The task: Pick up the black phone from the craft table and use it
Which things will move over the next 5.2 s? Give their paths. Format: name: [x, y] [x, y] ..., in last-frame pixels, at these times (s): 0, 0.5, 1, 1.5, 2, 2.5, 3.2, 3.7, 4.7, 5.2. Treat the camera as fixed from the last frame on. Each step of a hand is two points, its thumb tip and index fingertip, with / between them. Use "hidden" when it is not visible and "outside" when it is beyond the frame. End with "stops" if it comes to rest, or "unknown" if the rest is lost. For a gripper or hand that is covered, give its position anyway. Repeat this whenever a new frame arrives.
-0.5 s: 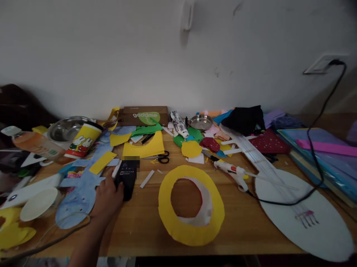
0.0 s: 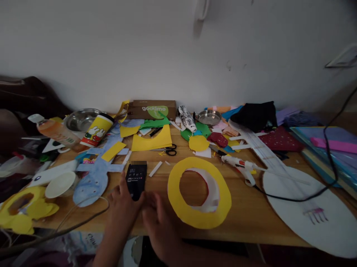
black smartphone: [136, 179] [134, 197] [134, 188] [132, 187] [133, 188] [131, 188] [132, 190] [135, 190] stops
right hand: [144, 219]/[147, 197] [132, 208]/[139, 187] [137, 211]/[139, 178] [140, 193]/[139, 178] [142, 193]/[140, 180] [144, 198]/[140, 179] [147, 187]/[142, 182] [146, 183]/[141, 184] [143, 185]/[141, 182] [146, 182]/[142, 187]

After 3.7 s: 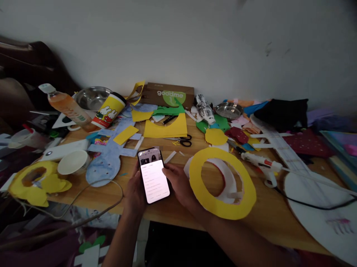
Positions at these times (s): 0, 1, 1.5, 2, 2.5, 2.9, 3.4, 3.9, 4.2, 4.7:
right hand: [162, 170]/[156, 170] [159, 171]/[156, 168] [162, 169]/[157, 173] [158, 183]/[156, 168] [158, 185]/[156, 168] [162, 173]/[156, 167] [161, 194]/[157, 164] [163, 194]/[157, 164] [161, 193]/[156, 165] [159, 193]/[156, 165]

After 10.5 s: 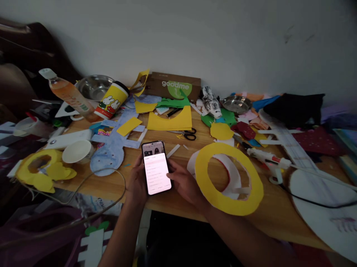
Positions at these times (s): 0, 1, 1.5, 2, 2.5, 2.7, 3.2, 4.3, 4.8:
left hand: [146, 164]/[148, 152] [132, 156]/[148, 150] [134, 156]/[148, 152] [145, 175]/[146, 150] [152, 164]/[146, 151] [150, 164]/[147, 152] [149, 155]/[148, 154] [136, 158]/[147, 150] [136, 159]/[145, 152]
right hand: [165, 177]/[160, 158] [166, 183]/[160, 158] [164, 184]/[160, 158] [167, 183]/[166, 153] [167, 183]/[165, 153] [166, 183]/[165, 153] [166, 185]/[162, 153] [163, 186]/[162, 158] [153, 184]/[163, 153]

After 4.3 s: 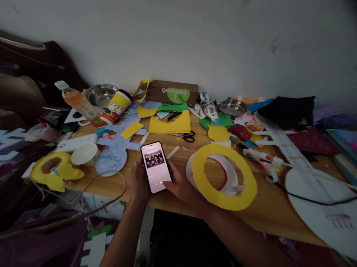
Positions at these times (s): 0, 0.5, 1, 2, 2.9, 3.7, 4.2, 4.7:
black smartphone: [156, 168] [155, 168] [157, 167] [157, 170] [160, 170] [158, 171] [153, 173] [160, 159]
left hand: [138, 158]/[149, 152] [139, 159]/[147, 153] [140, 160]/[146, 152] [149, 159]/[152, 156] [144, 159]/[151, 155] [142, 160]/[151, 155] [142, 157]/[149, 165] [170, 159]/[159, 146]
right hand: [164, 184]/[162, 158] [155, 182]/[164, 154] [156, 181]/[166, 153] [167, 174]/[166, 156] [164, 185]/[168, 158] [164, 195]/[168, 160] [163, 183]/[161, 165] [284, 202]/[288, 185]

